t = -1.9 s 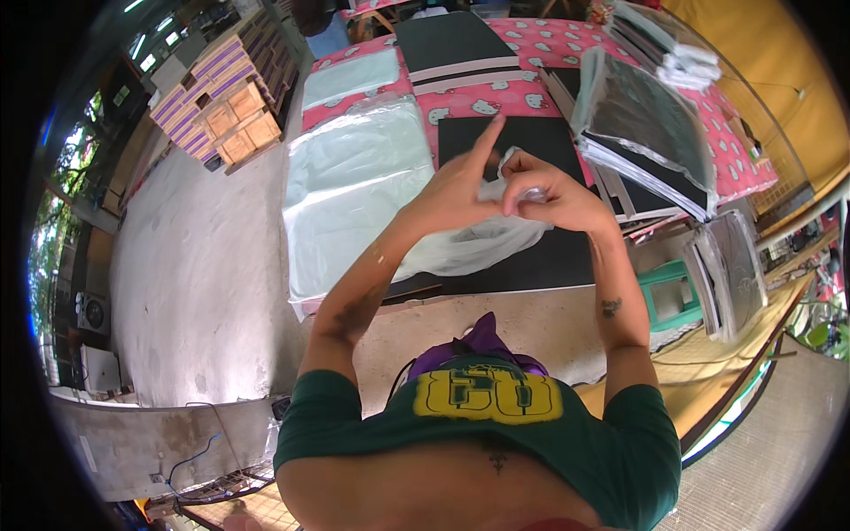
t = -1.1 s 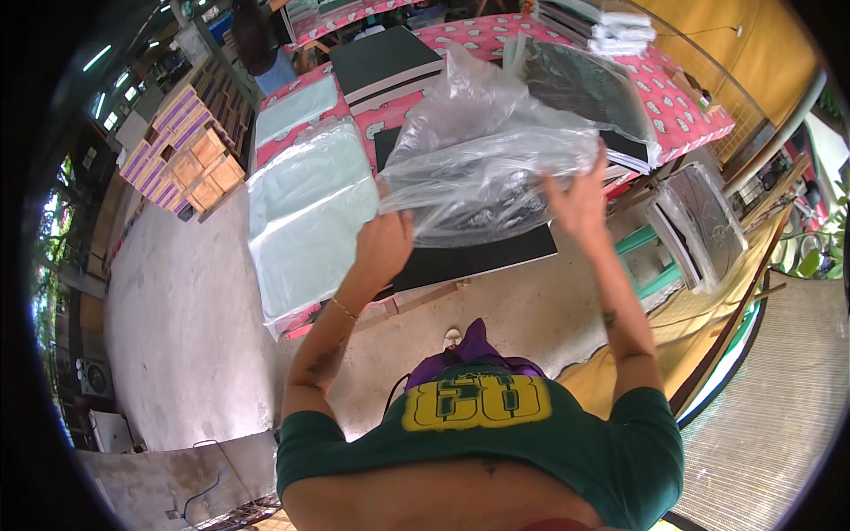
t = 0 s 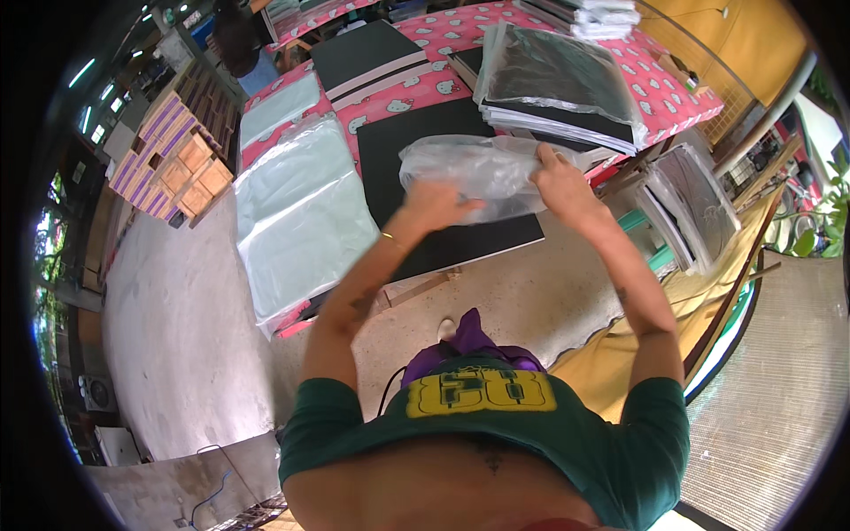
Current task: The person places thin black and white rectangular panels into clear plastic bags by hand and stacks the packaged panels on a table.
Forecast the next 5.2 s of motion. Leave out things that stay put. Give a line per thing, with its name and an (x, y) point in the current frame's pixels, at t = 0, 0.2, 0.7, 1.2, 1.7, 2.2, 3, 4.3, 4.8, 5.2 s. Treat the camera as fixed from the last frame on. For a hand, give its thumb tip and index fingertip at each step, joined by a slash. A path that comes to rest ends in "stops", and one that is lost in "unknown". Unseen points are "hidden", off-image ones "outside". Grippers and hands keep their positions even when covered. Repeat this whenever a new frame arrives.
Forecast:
clear plastic bag: (475, 175) (479, 162) (444, 99) (435, 226) (463, 270) (464, 279) (383, 50) (461, 89) (567, 73) (565, 82)
black and white panel: (445, 192) (445, 192) (445, 192) (445, 192) (445, 192) (445, 183) (388, 88) (461, 90) (567, 75) (564, 85)
left hand: (480, 207)/(467, 181) (441, 196)/(434, 162) (382, 149)/(366, 129) (319, 184)/(340, 191) (352, 286)/(361, 278) (383, 291)/(376, 273) (246, 118)/(246, 102) (398, 155)/(389, 141) (497, 85)/(496, 77) (482, 82)/(480, 73)
right hand: (548, 185)/(544, 181) (568, 185)/(561, 177) (512, 175)/(536, 156) (561, 229)/(544, 210) (587, 248)/(555, 242) (547, 254)/(549, 229) (539, 46)/(524, 34) (548, 154)/(552, 146) (628, 109)/(632, 109) (626, 117)/(633, 121)

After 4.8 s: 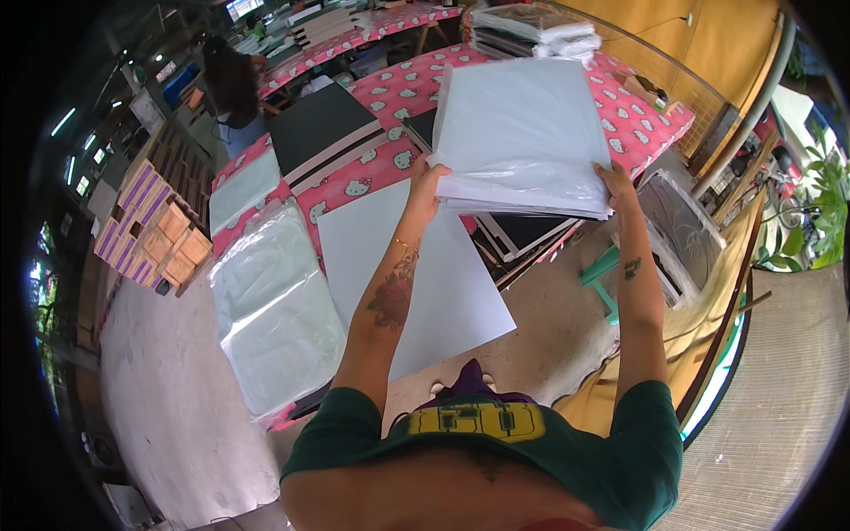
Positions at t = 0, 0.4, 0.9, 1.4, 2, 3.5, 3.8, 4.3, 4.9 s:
clear plastic bag: (521, 130) (519, 140) (500, 141) (508, 148) stops
black and white panel: (521, 133) (519, 143) (500, 141) (508, 148) stops
clear plastic bag: hidden hidden hidden (270, 323) (309, 330) (384, 276) (531, 268) (480, 320) (441, 371)
clear plastic bag: hidden hidden hidden hidden hidden (277, 306) (167, 309) (266, 355) (266, 355)
left hand: (443, 169)/(441, 158) (427, 167)/(424, 156) (413, 206)/(414, 196) (291, 353)/(291, 351) (266, 330)/(269, 333) (214, 288)/(222, 297) (109, 325)/(112, 329) (380, 318)/(384, 320) (338, 361)/(327, 327)
right hand: (590, 164)/(595, 160) (589, 169)/(597, 169) (516, 211)/(519, 187) (364, 328)/(360, 315) (343, 310)/(333, 311) (498, 253)/(486, 256) (644, 244)/(634, 237) (422, 321)/(415, 309) (469, 349)/(451, 333)

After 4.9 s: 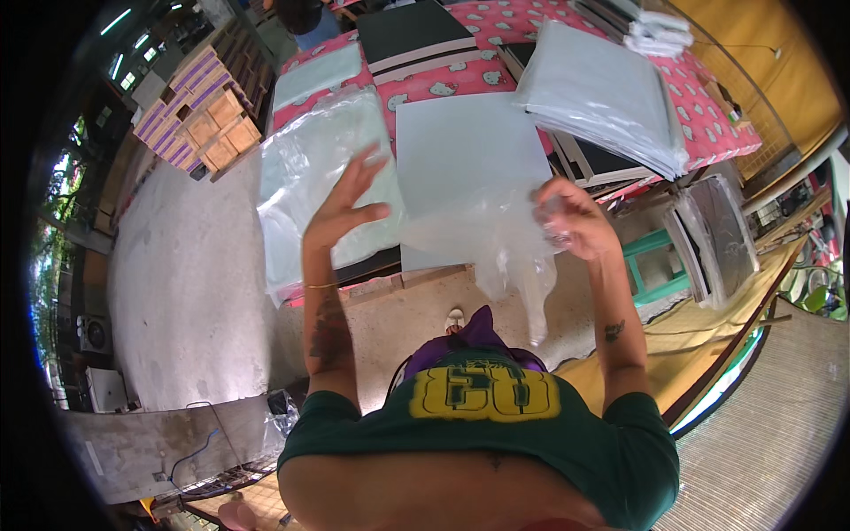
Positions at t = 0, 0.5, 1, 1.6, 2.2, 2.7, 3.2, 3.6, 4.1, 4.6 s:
clear plastic bag: (511, 246) (482, 211) (486, 231) (477, 241) (485, 265) (488, 281) (484, 274) (452, 27) (465, 70) (604, 65)
black and white panel: (475, 175) (475, 175) (475, 175) (475, 175) (475, 175) (475, 179) (474, 206) (459, 79) (468, 77) (603, 73)
left hand: (405, 213)/(406, 176) (400, 180)/(403, 172) (319, 203)/(336, 212) (392, 217)/(397, 238) (360, 277)/(367, 263) (395, 283)/(394, 271) (364, 269)/(363, 251) (303, 69)/(307, 53) (389, 167)/(389, 166) (513, 93)/(518, 99)
right hand: (558, 214)/(542, 197) (583, 207)/(579, 185) (639, 221)/(628, 219) (601, 275)/(587, 257) (589, 242)/(569, 247) (572, 269)/(572, 248) (598, 267)/(594, 234) (620, 55)/(605, 36) (557, 172)/(555, 173) (662, 135)/(664, 134)

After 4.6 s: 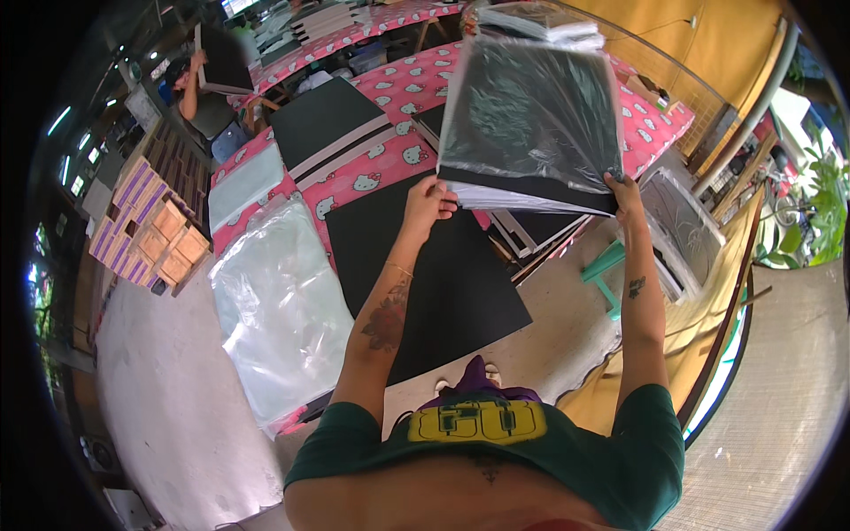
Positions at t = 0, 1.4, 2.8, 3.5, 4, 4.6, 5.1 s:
clear plastic bag: (531, 117) (522, 133) stops
black and white panel: (531, 126) (524, 147) stops
clear plastic bag: (279, 305) (284, 306) (399, 382) (406, 374) (464, 385) (453, 378) (451, 374)
black and white panel: (432, 281) (432, 281) (432, 281) (432, 281) (432, 281) (422, 271) (423, 297)
left hand: (442, 183)/(449, 186) (337, 317)/(330, 308) (243, 343)/(259, 320) (297, 355)/(319, 342) (388, 411)/(399, 405) (382, 394)/(363, 380) (371, 399)/(362, 376)
right hand: (604, 174)/(606, 170) (349, 260)/(340, 259) (578, 218)/(526, 221) (561, 322)/(525, 314) (581, 300)/(555, 290) (534, 340)/(531, 325) (548, 333)/(542, 312)

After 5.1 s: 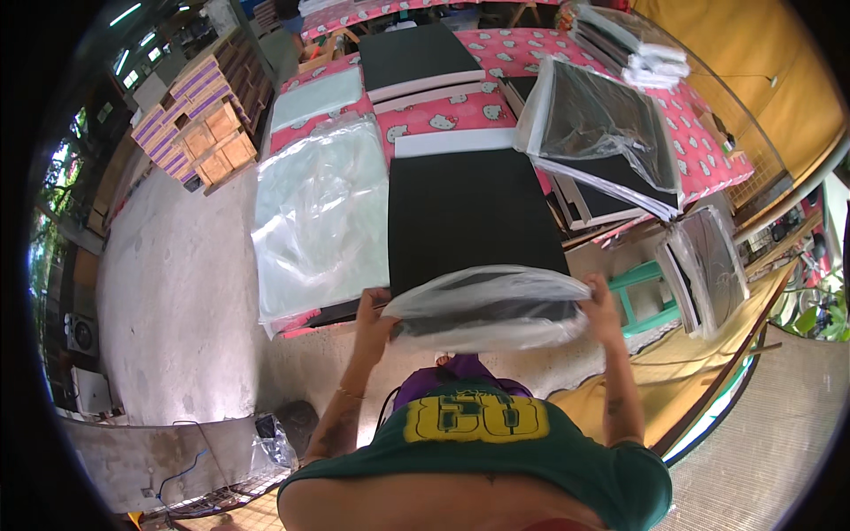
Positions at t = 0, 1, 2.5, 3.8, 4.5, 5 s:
clear plastic bag: (486, 305) (472, 53) (651, 111) (620, 139) stops
black and white panel: (473, 232) (472, 89) (633, 123) (587, 126) stops
clear plastic bag: hidden hidden hidden (322, 222) (431, 242) (481, 265)
clear plastic bag: hidden hidden hidden hidden (290, 247) (316, 244)
left hand: (392, 316)/(390, 292) (360, 133)/(365, 126) (545, 139)/(541, 128) (345, 238)/(343, 240) (252, 218)/(253, 223) (443, 239)/(445, 235)
right hand: (580, 301)/(580, 279) (581, 157)/(574, 152) (678, 191)/(676, 192) (362, 264)/(359, 271) (552, 227)/(534, 224) (473, 248)/(469, 254)

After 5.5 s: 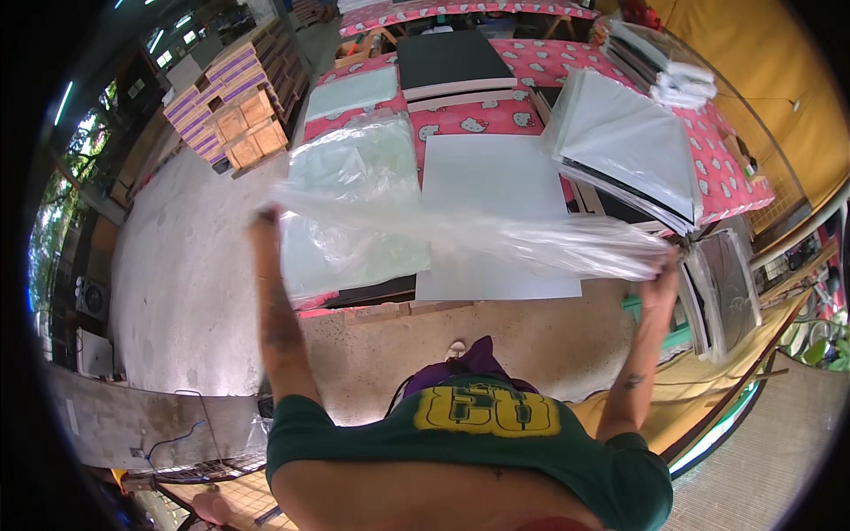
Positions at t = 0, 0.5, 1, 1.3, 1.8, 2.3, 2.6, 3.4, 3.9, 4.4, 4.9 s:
clear plastic bag: (545, 242) (563, 267) (563, 200) (568, 148) (572, 261) (487, 244) (498, 278) (501, 306) (506, 68) (526, 110) (642, 132)
black and white panel: (494, 212) (494, 212) (494, 212) (494, 212) (494, 212) (494, 212) (494, 212) (508, 229) (501, 126) (524, 116) (639, 139)
left hand: (253, 214)/(250, 221) (534, 214)/(531, 143) (469, 167)/(471, 148) (441, 160)/(440, 149) (445, 276)/(461, 252) (412, 211)/(430, 205) (396, 244)/(404, 247) (418, 301)/(413, 289) (356, 80)/(367, 67) (446, 186)/(441, 182) (568, 129)/(568, 133)
right hand: (669, 244)/(658, 244) (575, 230)/(575, 203) (637, 238)/(636, 222) (668, 203)/(673, 197) (705, 236)/(672, 216) (618, 304)/(600, 289) (610, 302)/(591, 305) (588, 317)/(594, 295) (662, 114)/(652, 98) (580, 223)/(586, 225) (708, 198)/(709, 197)

